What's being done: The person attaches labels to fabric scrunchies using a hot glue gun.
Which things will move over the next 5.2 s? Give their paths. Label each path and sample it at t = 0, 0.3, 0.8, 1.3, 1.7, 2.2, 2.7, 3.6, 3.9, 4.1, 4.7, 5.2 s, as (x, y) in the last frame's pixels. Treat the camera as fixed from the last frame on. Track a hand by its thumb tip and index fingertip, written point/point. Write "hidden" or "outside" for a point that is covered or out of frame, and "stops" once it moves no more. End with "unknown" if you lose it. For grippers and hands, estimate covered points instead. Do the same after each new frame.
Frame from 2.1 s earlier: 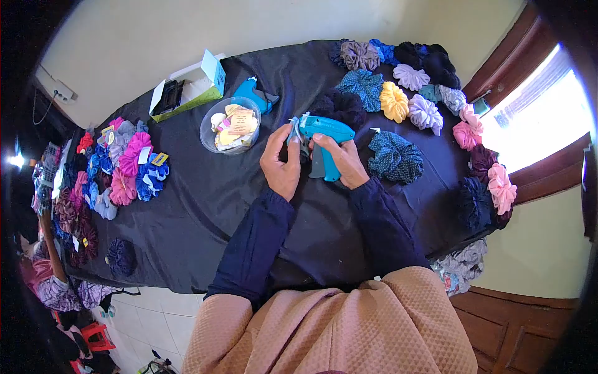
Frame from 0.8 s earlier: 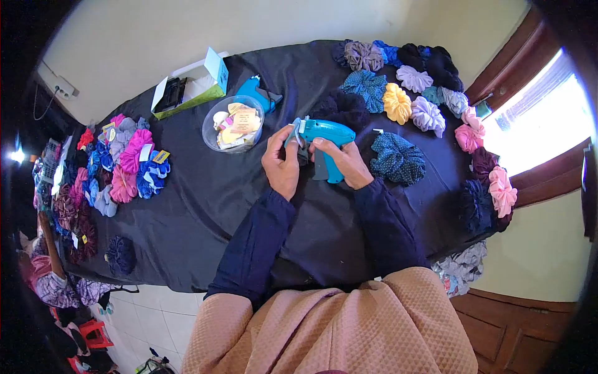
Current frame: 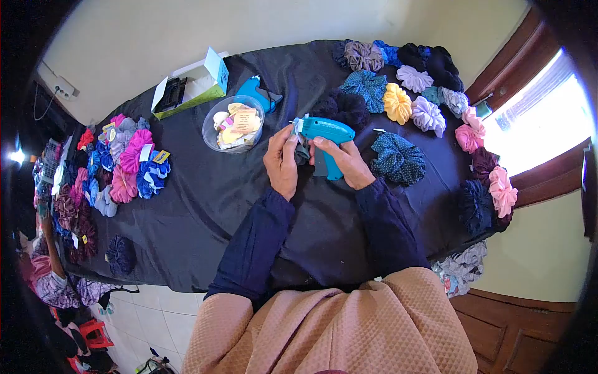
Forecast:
teal tagging gun: (326, 138) (326, 138) (326, 139) (324, 140) (324, 139) (324, 139) (324, 139) (325, 140) (325, 140) (325, 140) (339, 131) (326, 141)
left hand: (291, 139)/(292, 128) (292, 139)/(293, 128) (291, 140)/(291, 127) (292, 139)/(290, 127) (294, 139)/(291, 126) (296, 139)/(292, 127) (294, 140)/(292, 130) (286, 135)/(291, 129) (278, 134)/(284, 129) (276, 134)/(283, 129) (266, 133)/(272, 127) (275, 132)/(279, 126)
right hand: (317, 139)/(311, 136) (316, 139)/(310, 137) (315, 140)/(309, 138) (314, 141)/(307, 139) (314, 139)/(308, 138) (312, 137)/(306, 133) (309, 142)/(307, 142) (313, 137)/(311, 141) (313, 137)/(311, 143) (313, 136)/(311, 144) (333, 123)/(325, 135) (314, 140)/(310, 143)

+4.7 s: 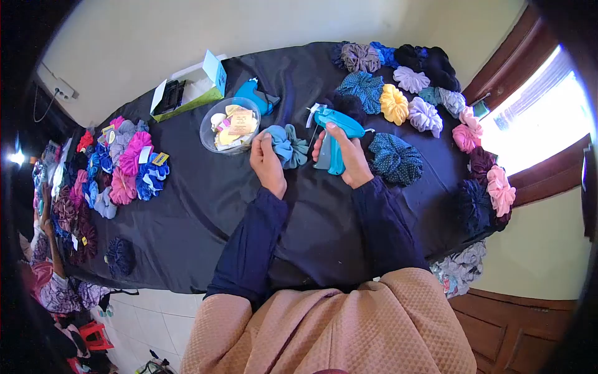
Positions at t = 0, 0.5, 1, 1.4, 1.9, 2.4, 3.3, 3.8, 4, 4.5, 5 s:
teal tagging gun: (335, 133) (323, 142) stops
gray-blue scrunchie: (287, 146) (291, 148) stops
left hand: (264, 135)/(269, 129) (272, 134)/(276, 128) (274, 134)/(278, 128) (276, 135)/(280, 129) (284, 138)/(281, 132) (290, 144)/(288, 134) (285, 143)/(285, 130) (290, 143)/(286, 130) (290, 143)/(285, 129) (290, 141)/(288, 131) (291, 138)/(287, 130)
right hand: (329, 124)/(322, 136) (311, 141)/(307, 145) (312, 140)/(308, 145) (312, 140)/(309, 145) (311, 139)/(309, 145) (309, 141)/(306, 144) (306, 143)/(301, 141) (307, 141)/(303, 136) (307, 143)/(302, 140) (305, 143)/(302, 142) (309, 139)/(306, 141)

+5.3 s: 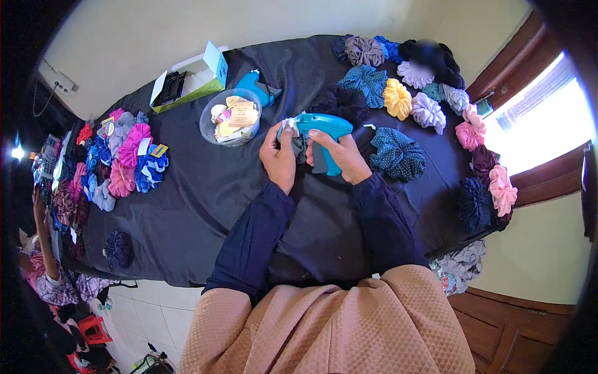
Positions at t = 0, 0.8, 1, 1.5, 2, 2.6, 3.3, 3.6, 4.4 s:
teal tagging gun: (324, 135) (352, 121) (352, 121) (352, 120) (351, 121) (350, 121) (379, 115) (392, 115) (345, 116)
gray-blue scrunchie: (297, 145) (292, 143) (294, 144) (302, 158) (222, 166) (163, 173) (168, 166) stops
black scrunchie: (341, 104) (341, 104) (341, 104) (341, 104) (341, 104) (341, 104) (341, 104) (341, 104) (302, 124)
left hand: (286, 129)/(287, 122) (273, 129)/(275, 122) (275, 130)/(277, 122) (291, 141)/(294, 136) (208, 151)/(208, 153) (182, 150)/(173, 148) (203, 141)/(198, 129) (297, 147)/(296, 136) (295, 149)/(294, 142)
right hand: (312, 131)/(311, 137) (353, 106)/(339, 117) (353, 107)/(338, 117) (352, 106)/(337, 117) (352, 106)/(337, 118) (350, 107)/(336, 118) (380, 104)/(367, 108) (388, 105)/(380, 105) (333, 115)/(334, 113)

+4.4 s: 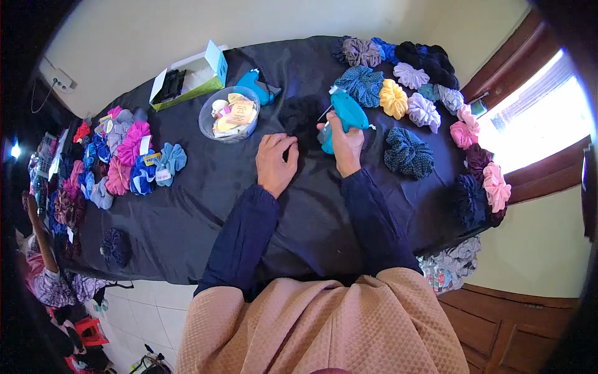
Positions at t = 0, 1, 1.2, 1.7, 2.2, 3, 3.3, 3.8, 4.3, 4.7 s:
clear plastic tub of labels: (230, 114) (232, 115) (234, 117) (234, 117) (235, 118) (235, 117) (245, 120) stops
left hand: (294, 146)/(294, 140) (242, 129)/(227, 134) (245, 129)/(233, 135) (247, 130)/(236, 136) (241, 131)/(236, 129) (265, 133)/(255, 127) (259, 135)/(248, 144) (274, 138)/(262, 135) (272, 139)/(258, 133) (273, 140)/(254, 143)

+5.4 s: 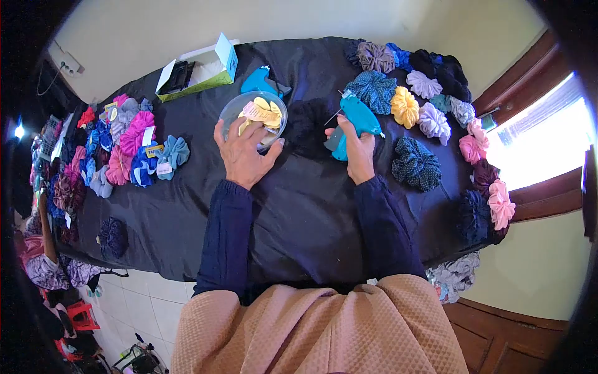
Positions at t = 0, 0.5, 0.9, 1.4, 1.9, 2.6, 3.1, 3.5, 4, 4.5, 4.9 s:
teal tagging gun: (355, 121) (356, 120) (354, 120) (355, 121) (354, 121) (356, 122) (360, 123) (358, 122) (339, 130) stops
small white printed label: hidden hidden (274, 117) (316, 128) (313, 125) (317, 125) (309, 123) (302, 122) (299, 118) stops
left hand: (278, 141)/(268, 132) (280, 143)/(272, 133) (271, 132)/(270, 124) (315, 134)/(310, 127) (311, 131)/(302, 116) (310, 132)/(308, 124) (301, 126)/(298, 122) stops
right hand: (343, 117)/(341, 117) (342, 117)/(340, 116) (342, 116)/(340, 114) (341, 117)/(341, 115) (341, 118)/(340, 116) (342, 119)/(340, 116) (347, 117)/(344, 113) (345, 120)/(341, 114) (330, 128)/(324, 124) (327, 130)/(321, 131) (326, 131)/(320, 130)

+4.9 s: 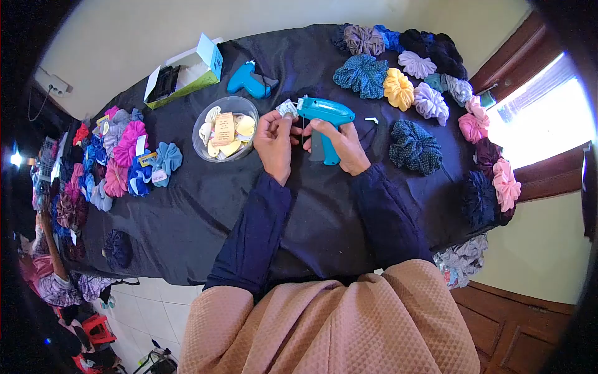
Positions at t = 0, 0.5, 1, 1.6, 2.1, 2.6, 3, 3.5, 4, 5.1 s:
left hand: (286, 116)/(283, 112) (286, 116)/(281, 111) (287, 117)/(285, 109) (221, 115)/(216, 100) (237, 128)/(233, 116) (238, 127)/(229, 112) (238, 129)/(231, 112) (231, 118)/(229, 110) (230, 124)/(231, 114) (293, 121)/(298, 116)
right hand: (315, 121)/(309, 121) (318, 119)/(311, 117) (323, 113)/(315, 118) (322, 110)/(315, 118) (322, 110)/(314, 118) stops

